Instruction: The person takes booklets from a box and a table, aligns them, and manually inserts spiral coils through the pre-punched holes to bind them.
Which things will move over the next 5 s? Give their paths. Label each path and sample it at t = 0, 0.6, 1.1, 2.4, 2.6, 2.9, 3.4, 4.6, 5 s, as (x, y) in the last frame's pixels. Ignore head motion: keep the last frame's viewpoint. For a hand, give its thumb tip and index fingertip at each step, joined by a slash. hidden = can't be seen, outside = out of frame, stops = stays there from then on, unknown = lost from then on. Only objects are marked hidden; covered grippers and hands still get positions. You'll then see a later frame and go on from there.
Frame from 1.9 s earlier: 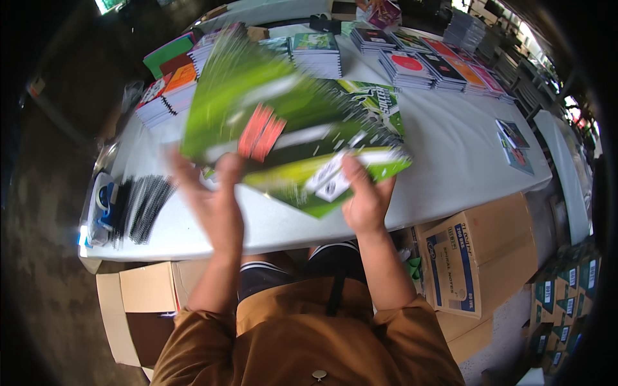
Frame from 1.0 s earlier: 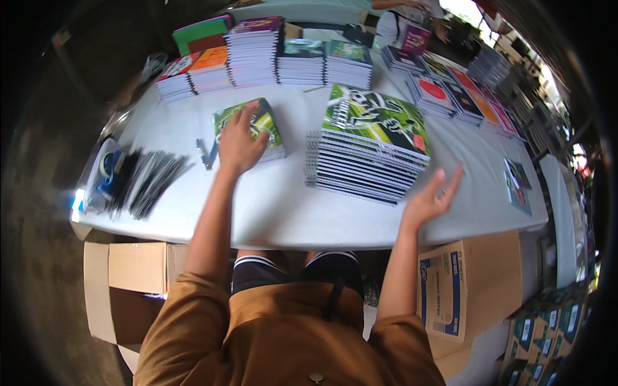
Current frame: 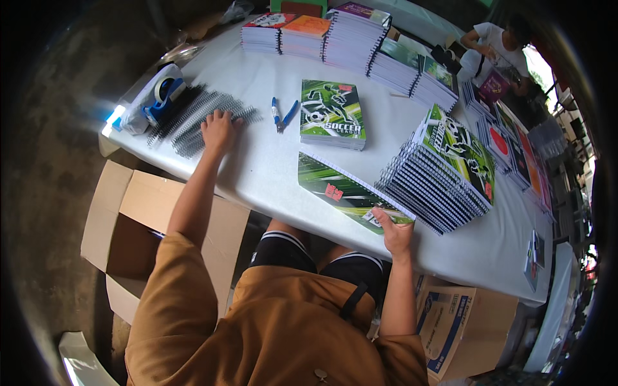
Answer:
green soccer booklet: (351, 195) (357, 189) (358, 197) (352, 196) (349, 199) (334, 208) (341, 219) (338, 202) (324, 190)
black spiral coil: (232, 123) (281, 151) (272, 146) (286, 139) (283, 135) (272, 143) (289, 157) (325, 172) (327, 180)
left hand: (237, 121)/(232, 114) (303, 141)/(297, 150) (302, 143)/(292, 144) (317, 159)/(318, 145) (318, 165)/(327, 131) (314, 198)/(298, 137) (311, 238)/(307, 179) (334, 290)/(363, 237) (357, 280)/(386, 231)
right hand: (376, 212)/(377, 199) (383, 207)/(385, 195) (383, 213)/(384, 200) (377, 215)/(377, 204) (375, 219)/(373, 204) (367, 223)/(361, 211) (354, 231)/(357, 215) (341, 240)/(353, 215) (338, 238)/(348, 213)

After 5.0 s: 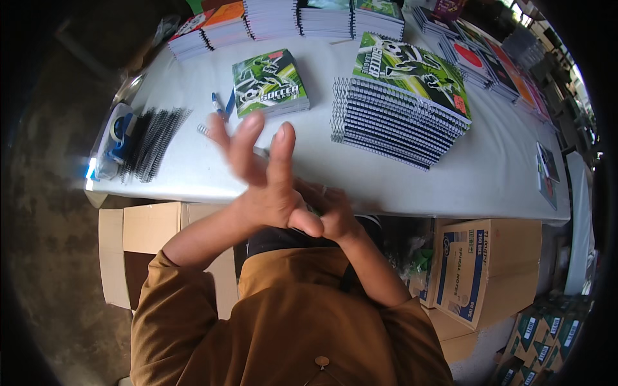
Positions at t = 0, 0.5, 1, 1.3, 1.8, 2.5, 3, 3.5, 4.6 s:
green soccer booklet: (263, 164) (259, 171) (431, 34) (420, 73) (415, 69) stops
green soccer booklet: (267, 80) (267, 80) (267, 80) (267, 80) (264, 83) (304, 158) stops
black spiral coil: (253, 154) (254, 155) (432, 81) (411, 101) (405, 98) stops
black spiral coil: hidden hidden hidden hidden hidden hidden hidden (173, 135) (207, 160)
left hand: (329, 248)/(334, 187) (330, 192)/(332, 181) (374, 71)/(378, 52) (358, 59)/(349, 64) (251, 122)/(258, 104) (266, 161)/(266, 146) (181, 133)/(172, 129) (181, 126)/(175, 130) (234, 128)/(235, 125)
right hand: (300, 208)/(298, 179) (312, 195)/(309, 183) (483, 117)/(487, 100) (478, 114)/(468, 96) (409, 170)/(443, 140) (331, 164)/(330, 154) (334, 162)/(332, 145) (341, 160)/(340, 140) (340, 163)/(335, 148)

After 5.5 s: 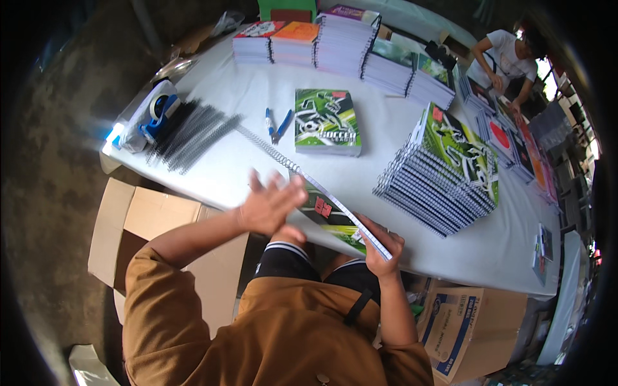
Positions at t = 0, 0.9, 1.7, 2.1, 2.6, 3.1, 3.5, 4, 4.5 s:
green soccer booklet: (335, 213) (337, 244) (333, 219) (328, 219) (342, 206) (334, 202) (469, 136) (466, 150) (459, 146)
black spiral coil: (268, 149) (284, 177) (328, 181) (329, 194) (363, 198) (360, 191) (532, 143) (490, 130) (477, 124)
left hand: (301, 231)/(294, 174) (301, 257)/(285, 208) (339, 244)/(330, 163) (342, 280)/(361, 245) (352, 294)/(373, 245) (384, 245)/(393, 229) (433, 168)/(416, 126) (436, 146)/(425, 128) (302, 155)/(315, 143)
right hand: (365, 229)/(361, 216) (342, 253)/(345, 235) (348, 242)/(353, 223) (339, 247)/(346, 222) (349, 239)/(360, 214) (360, 235)/(359, 222) (487, 200)/(493, 182) (497, 183)/(496, 172) (399, 219)/(427, 190)

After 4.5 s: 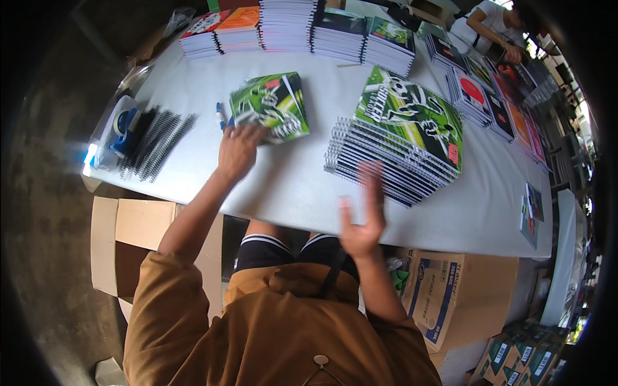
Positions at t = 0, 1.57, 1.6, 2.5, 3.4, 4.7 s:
green soccer booklet: (266, 108) (305, 183) (305, 181) (300, 176) (297, 185) (290, 224)
green soccer booklet: (290, 106) (274, 176) stops
black spiral coil: hidden (178, 144) (177, 143) (218, 166) (214, 159) (206, 175)
left hand: (253, 144)/(264, 130) (183, 137)/(175, 133) (183, 137)/(175, 133) (240, 141)/(240, 163) (240, 163)/(244, 141) (273, 237)/(255, 176)
right hand: (344, 198)/(367, 168) (335, 195)/(334, 181) (336, 195)/(335, 181) (334, 189)/(331, 173) (329, 195)/(326, 180) (303, 229)/(297, 215)

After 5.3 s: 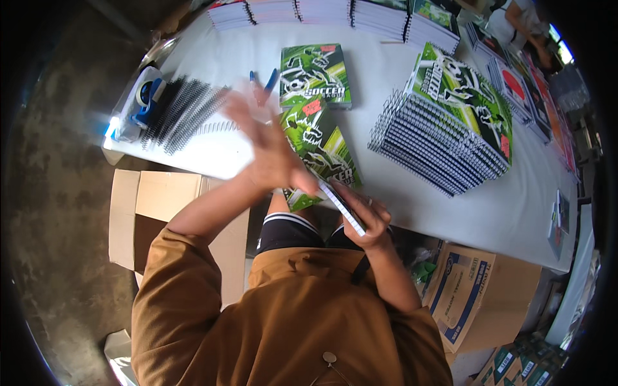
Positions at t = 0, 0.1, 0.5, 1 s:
green soccer booklet: (328, 196) (327, 178) (316, 190) (321, 165)
black spiral coil: (246, 126) (281, 132) (273, 147) (308, 149)
left hand: (326, 201)/(306, 142) (324, 231)/(321, 166) (322, 254)/(339, 213) (333, 262)/(352, 213)
right hand: (345, 199)/(342, 183) (344, 198)/(345, 181) (335, 203)/(339, 182) (329, 201)/(337, 173)

